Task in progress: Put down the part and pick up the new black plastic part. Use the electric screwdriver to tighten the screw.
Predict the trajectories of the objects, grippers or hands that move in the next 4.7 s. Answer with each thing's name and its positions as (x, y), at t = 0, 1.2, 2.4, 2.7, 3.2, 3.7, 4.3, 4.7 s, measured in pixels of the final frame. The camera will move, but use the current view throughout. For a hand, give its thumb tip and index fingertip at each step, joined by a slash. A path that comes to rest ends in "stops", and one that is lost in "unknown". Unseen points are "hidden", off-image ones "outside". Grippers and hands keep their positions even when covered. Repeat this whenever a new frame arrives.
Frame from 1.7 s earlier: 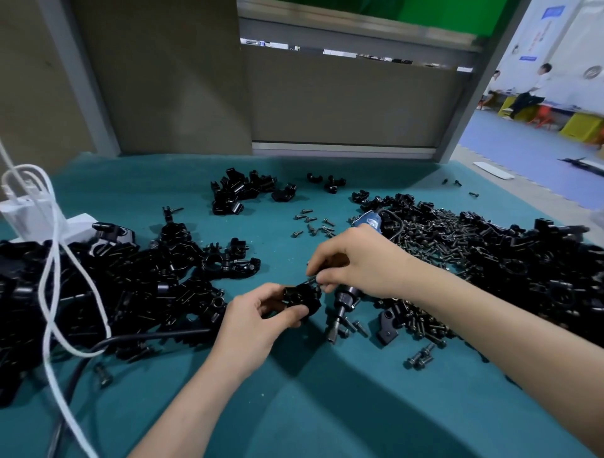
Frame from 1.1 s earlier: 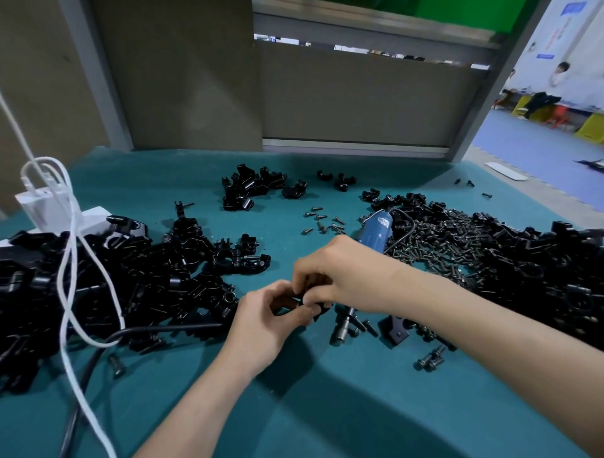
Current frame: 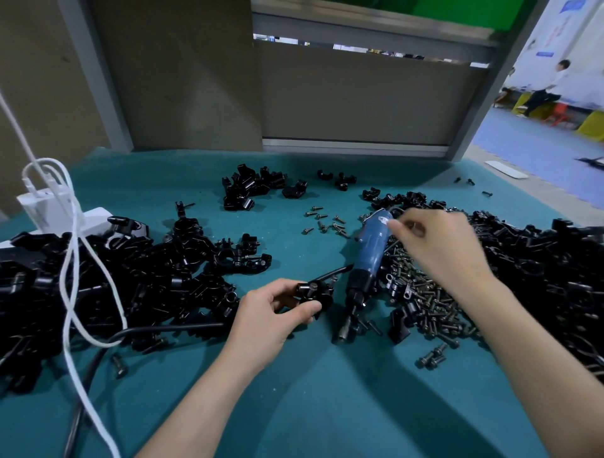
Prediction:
blue electric screwdriver: (368, 260) (372, 255) (390, 211) (390, 196) (417, 187) (420, 178) (415, 171) (413, 179)
black plastic clamp assembly: (312, 296) (315, 293) (314, 294) (299, 289) (297, 294) (300, 295) (301, 300) (309, 340)
left hand: (318, 305)/(316, 290) (318, 307)/(317, 275) (317, 305)/(314, 285) (307, 299)/(307, 280) (311, 298)/(305, 280) (313, 298)/(308, 279) (317, 306)/(312, 284) (327, 331)/(327, 313)
right hand: (385, 218)/(391, 227) (367, 229)/(387, 237) (374, 174)/(371, 189) (384, 156)/(377, 158) (414, 146)/(410, 153) (417, 135)/(412, 139) (403, 134)/(403, 137) (395, 148)/(389, 141)

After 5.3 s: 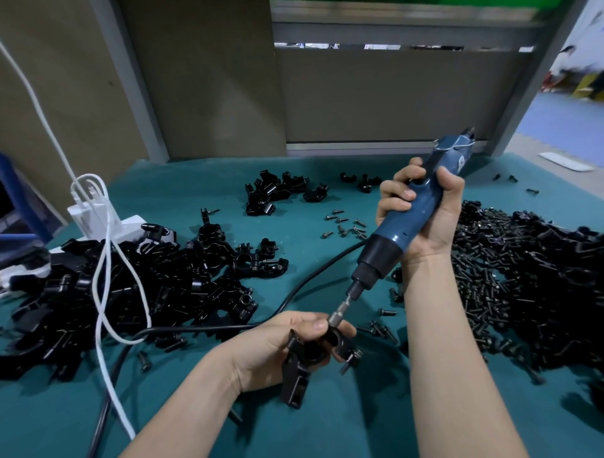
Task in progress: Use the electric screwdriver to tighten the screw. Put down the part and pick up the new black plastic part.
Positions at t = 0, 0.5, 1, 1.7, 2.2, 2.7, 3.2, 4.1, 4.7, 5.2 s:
blue electric screwdriver: (412, 213) (422, 210) (415, 211) (418, 212) (426, 214) (431, 220) (426, 221) (377, 263) stops
black plastic clamp assembly: (313, 357) (314, 344) (310, 344) (311, 342) (316, 334) (327, 331) (327, 334) (303, 307) (301, 300) (301, 295)
left hand: (339, 327)/(358, 336) (334, 300)/(364, 337) (311, 286)/(361, 324) (327, 301)/(362, 337) (330, 297)/(355, 332) (335, 305)/(338, 316) (330, 298)/(330, 314) (292, 270)/(294, 289) (285, 289)/(297, 287) (303, 287)/(300, 283)
right hand: (432, 169)/(412, 161) (446, 169)/(425, 160) (441, 172)/(420, 165) (442, 176)/(422, 168) (453, 176)/(432, 168) (440, 182)/(435, 180) (431, 181)/(425, 182) (323, 232)/(323, 222) (303, 290)/(297, 278) (313, 277)/(304, 276)

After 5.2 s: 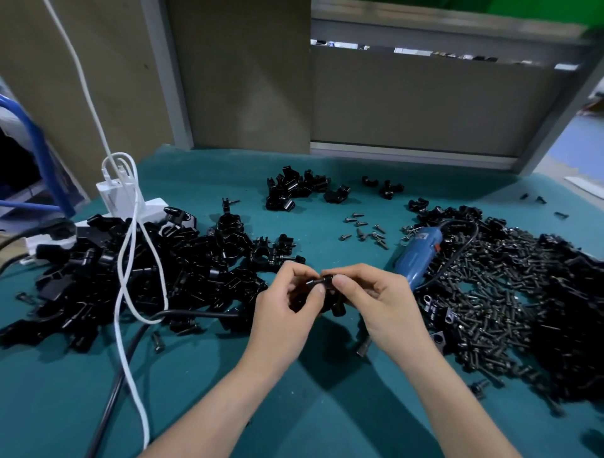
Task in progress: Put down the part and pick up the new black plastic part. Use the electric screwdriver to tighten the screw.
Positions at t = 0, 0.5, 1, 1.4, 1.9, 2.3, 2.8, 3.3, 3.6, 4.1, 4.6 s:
blue electric screwdriver: (409, 266) (409, 266) (409, 266) (409, 266) (409, 266) (409, 266) (409, 266) (406, 275) (398, 268) (429, 232) (448, 209)
black plastic clamp assembly: (319, 295) (321, 293) (322, 295) (319, 295) (323, 297) (314, 291) (312, 290) (308, 292) (310, 294) (308, 300) (317, 307)
left hand: (323, 287)/(320, 282) (335, 288)/(333, 272) (333, 288)/(329, 278) (331, 288)/(326, 282) (347, 310)/(341, 275) (331, 293)/(319, 276) (337, 288)/(331, 279) (329, 286)/(327, 284) (327, 291)/(329, 293) (328, 298)/(328, 303) (333, 309)/(323, 316)
right hand: (333, 278)/(325, 276) (337, 278)/(330, 279) (338, 278)/(332, 275) (345, 276)/(339, 270) (337, 282)/(333, 277) (329, 302)/(307, 271) (328, 311)/(300, 267) (408, 251)/(427, 245) (385, 248)/(414, 253) (444, 191)/(430, 188) (461, 169)/(456, 169)

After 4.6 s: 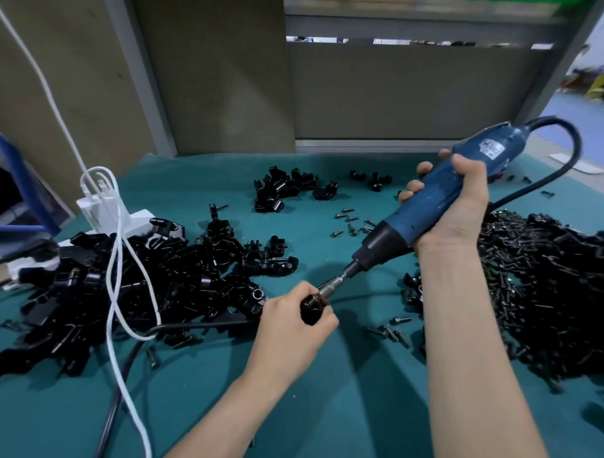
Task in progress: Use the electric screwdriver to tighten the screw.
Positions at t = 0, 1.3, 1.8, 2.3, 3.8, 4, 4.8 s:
blue electric screwdriver: (434, 198) (423, 192) (416, 193) (412, 193) (448, 179) (440, 175) (449, 173)
black plastic clamp assembly: (312, 308) (312, 311) (311, 310) (311, 311) (301, 295) (303, 298) (307, 302)
left hand: (329, 308)/(319, 316) (330, 308)/(321, 314) (329, 306)/(320, 312) (330, 308)/(321, 315) (326, 298)/(318, 289) (328, 303)/(323, 289) (332, 304)/(324, 302)
right hand: (444, 157)/(440, 158) (428, 159)/(418, 158) (419, 157)/(410, 159) (414, 158)/(406, 159) (473, 130)/(440, 137) (451, 128)/(430, 132) (471, 117)/(441, 135)

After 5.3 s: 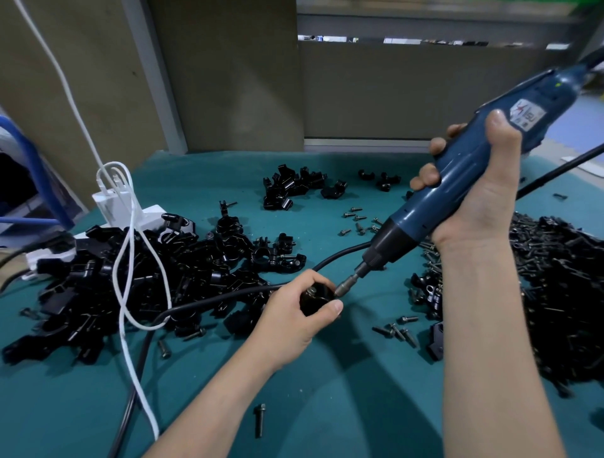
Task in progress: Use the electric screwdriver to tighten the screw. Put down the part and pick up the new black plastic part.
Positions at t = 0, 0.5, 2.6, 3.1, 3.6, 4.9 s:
blue electric screwdriver: (458, 175) (454, 178) hidden hidden (504, 229) (402, 270)
black plastic clamp assembly: (316, 298) (316, 303) hidden hidden (297, 276) hidden
right hand: (481, 116)/(449, 134) (473, 126)/(447, 140) unknown

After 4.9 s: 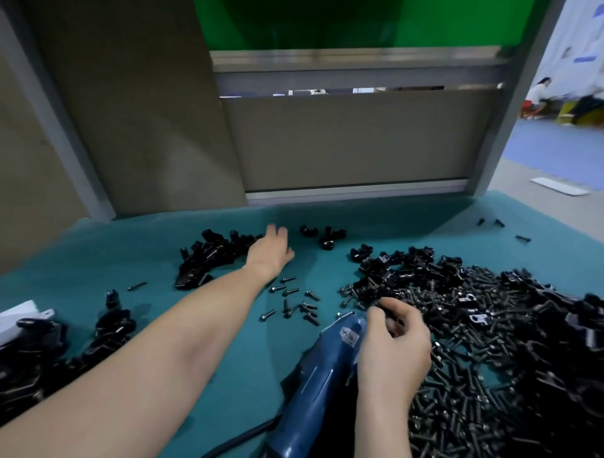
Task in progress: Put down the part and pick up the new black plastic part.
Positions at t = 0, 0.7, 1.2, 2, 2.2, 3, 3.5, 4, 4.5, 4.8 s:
black plastic clamp body: hidden hidden (301, 303) outside outside outside outside outside outside outside
black plastic clamp cap: (334, 235) (333, 239) (354, 269) (194, 456) outside outside outside stops
left hand: (288, 247)/(280, 239) (327, 236)/(325, 236) (327, 279)/(333, 285) outside/(183, 404) outside/(207, 423) outside outside/(203, 454) outside outside outside
right hand: (374, 308)/(378, 296) (383, 308)/(383, 301) (324, 255)/(343, 229) outside/(180, 412) outside/(167, 427) outside/(175, 448) outside/(180, 438) outside (395, 369)/(381, 355) (433, 359)/(411, 350)

